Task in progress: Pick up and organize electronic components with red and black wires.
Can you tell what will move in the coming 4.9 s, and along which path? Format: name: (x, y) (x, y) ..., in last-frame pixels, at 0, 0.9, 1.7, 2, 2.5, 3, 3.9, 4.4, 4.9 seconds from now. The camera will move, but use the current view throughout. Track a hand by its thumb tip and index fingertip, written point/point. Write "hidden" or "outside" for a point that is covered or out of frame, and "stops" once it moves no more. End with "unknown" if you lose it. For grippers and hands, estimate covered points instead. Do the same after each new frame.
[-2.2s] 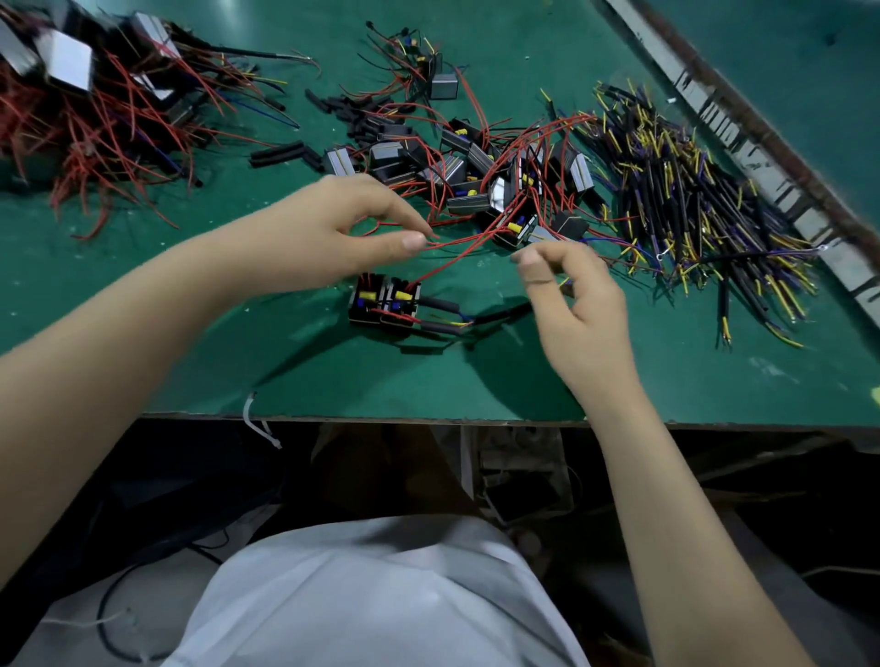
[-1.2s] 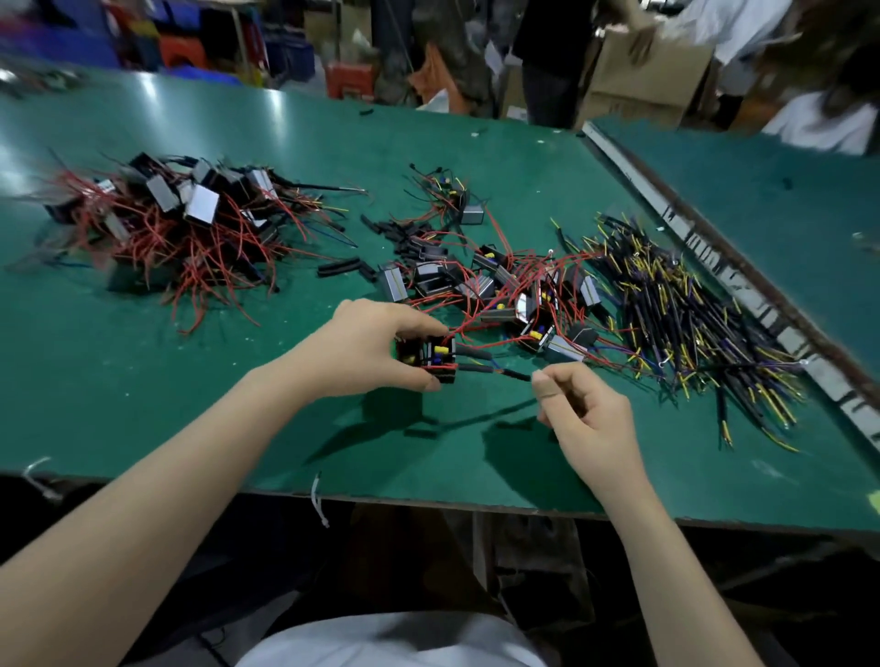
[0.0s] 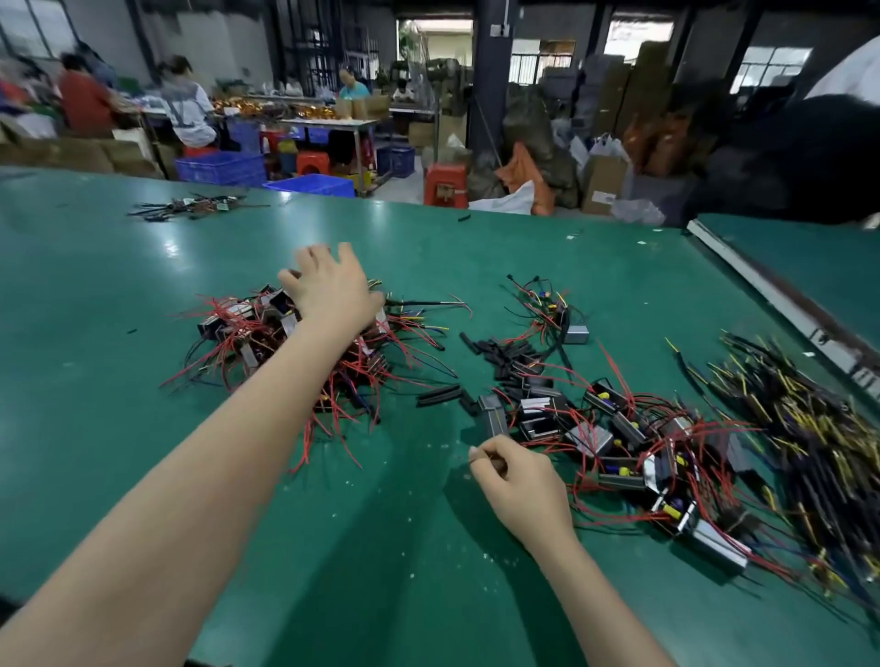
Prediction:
grey module with blue leads: hidden hidden hidden hidden (652, 572) (691, 601) stops
left hand: (379, 295)/(341, 259) (662, 492)/(679, 471) (636, 489)/(655, 482) (646, 490)/(660, 488) (642, 495)/(641, 472) (652, 525)/(651, 505) (641, 484)/(652, 475) (670, 519)/(667, 506) (625, 505)/(637, 478)
right hand: (472, 450)/(479, 470) (689, 484)/(685, 474) (686, 530)/(713, 506) (748, 465)/(778, 465) (703, 487)/(691, 490) (674, 507)/(681, 501) (629, 532)/(648, 476) (686, 512)/(669, 503) (859, 523)/(843, 518)

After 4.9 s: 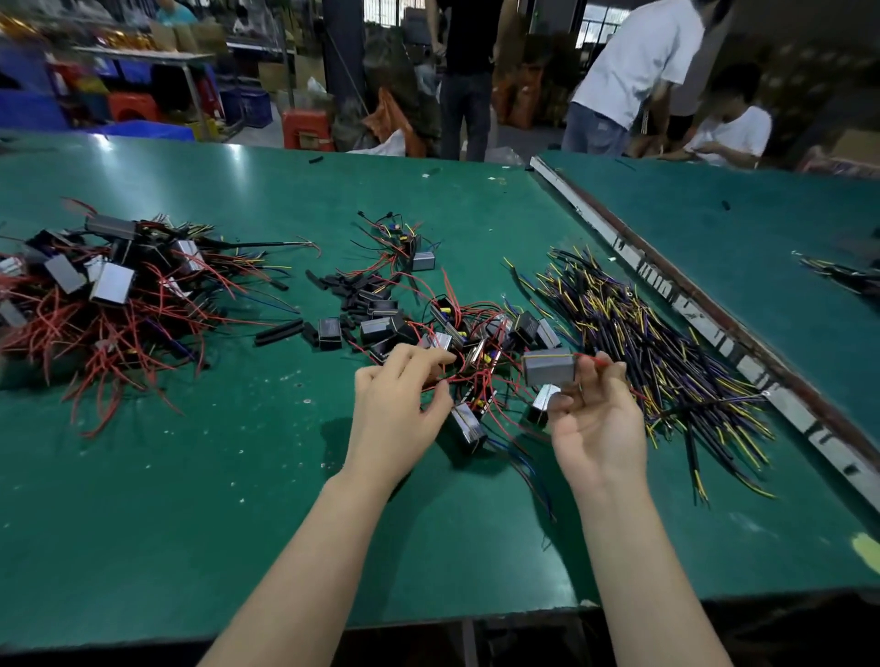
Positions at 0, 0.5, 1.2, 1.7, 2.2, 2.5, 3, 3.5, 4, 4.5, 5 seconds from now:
banded module pair with red and black wires: (547, 367) (534, 380) (451, 405) (461, 412) (440, 414) (440, 407) (441, 396) (353, 430) (358, 432) (368, 432) (358, 453)
small grey module with red wires: (545, 403) (535, 386) (523, 363) stops
left hand: (445, 386)/(453, 360) (468, 382)/(455, 369) (396, 359)/(416, 353) (424, 357)/(430, 359) (437, 356)/(459, 354) (446, 362)/(450, 356) (396, 340)/(404, 334) (352, 361)/(359, 350) (381, 381)/(377, 379) (379, 382)/(384, 379) (378, 390)/(384, 400)
right hand: (610, 359)/(596, 356) (586, 358)/(587, 356) (465, 393)/(442, 380) (560, 329)/(564, 293) (456, 352)/(450, 364) (442, 366)/(434, 358) (502, 352)/(472, 353) (370, 354)/(353, 362) (389, 343)/(379, 358) (428, 329)/(399, 349) (395, 351)/(377, 361)

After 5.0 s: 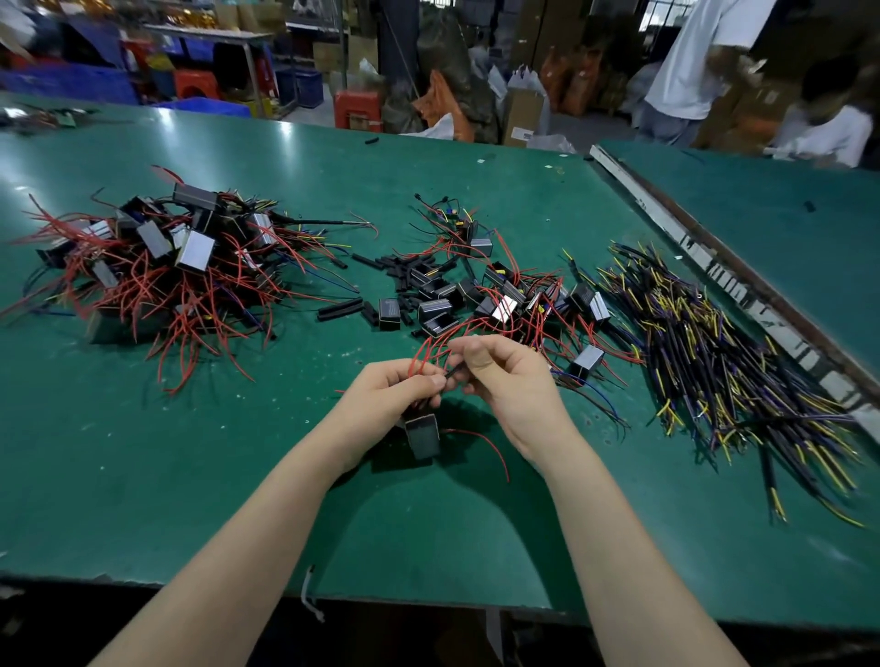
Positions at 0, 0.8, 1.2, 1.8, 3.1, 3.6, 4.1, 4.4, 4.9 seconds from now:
banded module pair with red and black wires: (421, 436) (417, 446) (405, 442) (431, 446) (389, 455) (375, 449) (399, 444) (427, 446) (404, 404)
left hand: (441, 376)/(449, 386) (445, 373)/(452, 386) (432, 357)/(442, 370) (457, 369)/(461, 379) (440, 377)/(454, 396) (458, 372)/(440, 396) (440, 369)/(448, 379) (447, 368)/(441, 387) (392, 330)/(397, 333)
right hand: (466, 338)/(445, 346) (460, 348)/(450, 357) (448, 362)/(432, 340) (466, 348)/(454, 352) (463, 335)/(431, 344) (462, 341)/(427, 341) (446, 347)/(443, 354) (455, 354)/(457, 373) (421, 291)/(410, 288)

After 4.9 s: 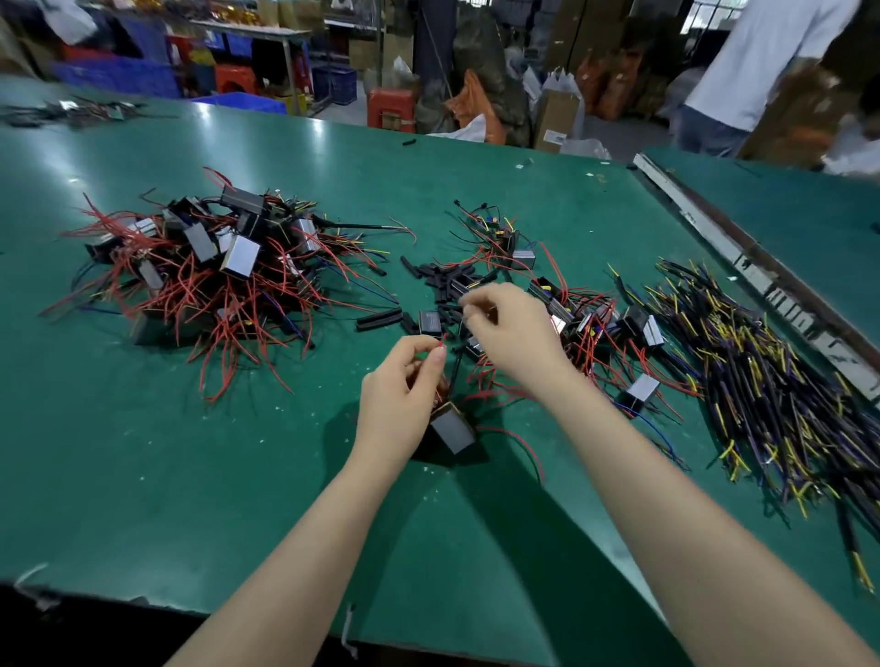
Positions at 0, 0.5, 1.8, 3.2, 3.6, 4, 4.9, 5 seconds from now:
short black sleeve: hidden hidden (484, 294) (452, 326) (447, 349) (453, 359) hidden hidden
left hand: (440, 349)/(447, 354) (439, 347)/(446, 351) (443, 352)/(449, 353) (444, 352)/(453, 350) (442, 352)/(419, 347) (451, 362)/(448, 365) (434, 342)/(438, 349) (428, 337)/(436, 346)
right hand: (470, 308)/(458, 303) (454, 303)/(455, 293) (487, 292)/(496, 283) (460, 317)/(467, 304) (443, 334)/(452, 312) (459, 323)/(452, 330) (470, 340)/(462, 332) (460, 332)/(452, 327)

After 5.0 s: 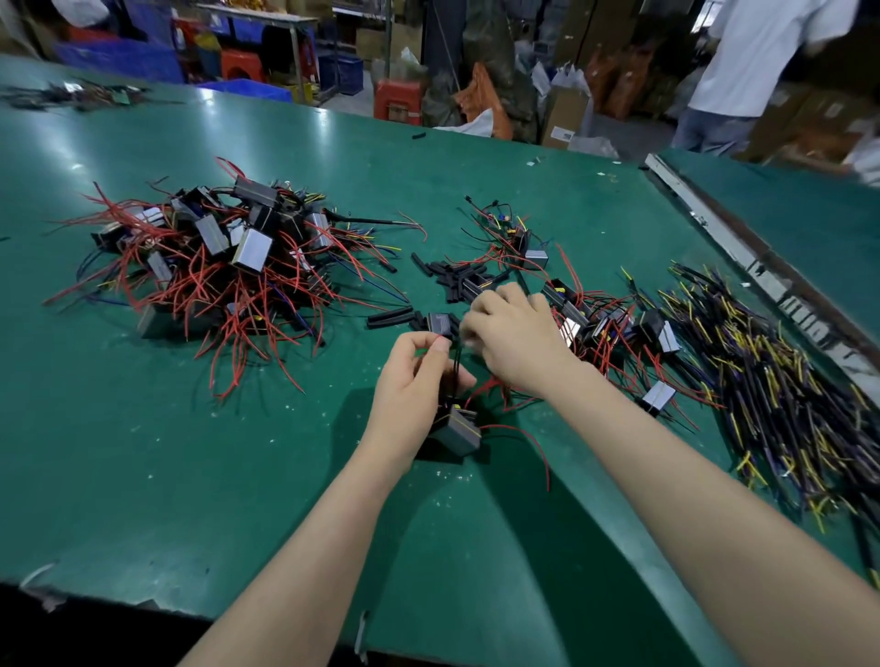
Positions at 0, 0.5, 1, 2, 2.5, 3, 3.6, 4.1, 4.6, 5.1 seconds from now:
banded module pair with red and black wires: (457, 432) (457, 437) (457, 442) (456, 452) (457, 448) (455, 450) (458, 450) (462, 446) (536, 460) (577, 485)
short black sleeve: hidden (513, 343) (515, 340) (515, 340) (508, 343) (491, 363) (487, 368) (476, 373) (549, 410) (570, 425)
left hand: (442, 339)/(450, 349) (458, 340)/(486, 364) (472, 358)/(484, 370) (480, 357)/(479, 389) (473, 355)/(468, 392) (471, 354)/(466, 394) (473, 355)/(466, 394) (470, 347)/(467, 386) (523, 379)/(531, 389) (632, 429)/(639, 432)
right hand: (472, 334)/(464, 329) (527, 334)/(528, 321) (524, 335)/(530, 327) (528, 331)/(533, 322) (508, 345)/(516, 333) (495, 357)/(500, 347) (494, 357)/(503, 352) (483, 357)/(481, 360) (581, 370)/(571, 376) (654, 405)/(642, 418)

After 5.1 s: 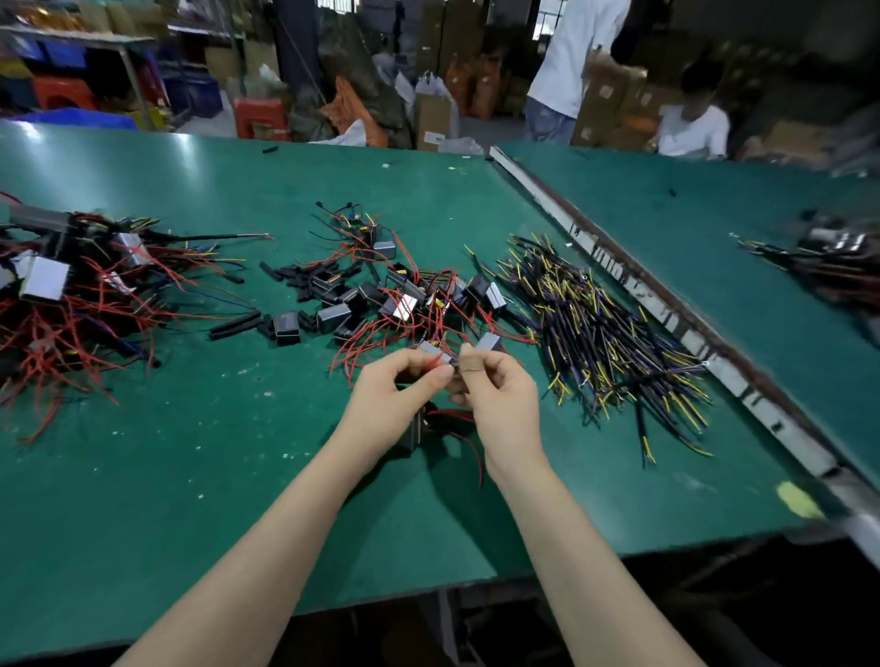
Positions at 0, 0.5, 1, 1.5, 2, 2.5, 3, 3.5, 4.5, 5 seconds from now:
short black sleeve: (397, 380) (418, 389) (423, 386) (422, 385) (426, 383) (420, 388) (417, 388) (415, 386) hidden hidden
black cable with yellow and purple ends: hidden hidden hidden (543, 315) (536, 284) (490, 311) (499, 305) (492, 311) (525, 320) (518, 325)
left hand: (449, 371)/(450, 371) (411, 359)/(428, 364) (412, 361)/(427, 365) (411, 358)/(429, 364) (415, 356)/(430, 365) (409, 347)/(419, 358) (407, 349)/(416, 350) (397, 346)/(410, 355) (390, 362)/(396, 359) (409, 367)/(407, 363)
right hand: (463, 347)/(457, 360) (470, 320)/(471, 341) (556, 356)/(558, 351) (542, 312)/(541, 331) (504, 288)/(492, 293) (458, 318)/(447, 313) (458, 333)/(447, 329) (427, 343)/(428, 338) (457, 343)/(476, 330) (441, 343)/(435, 336)

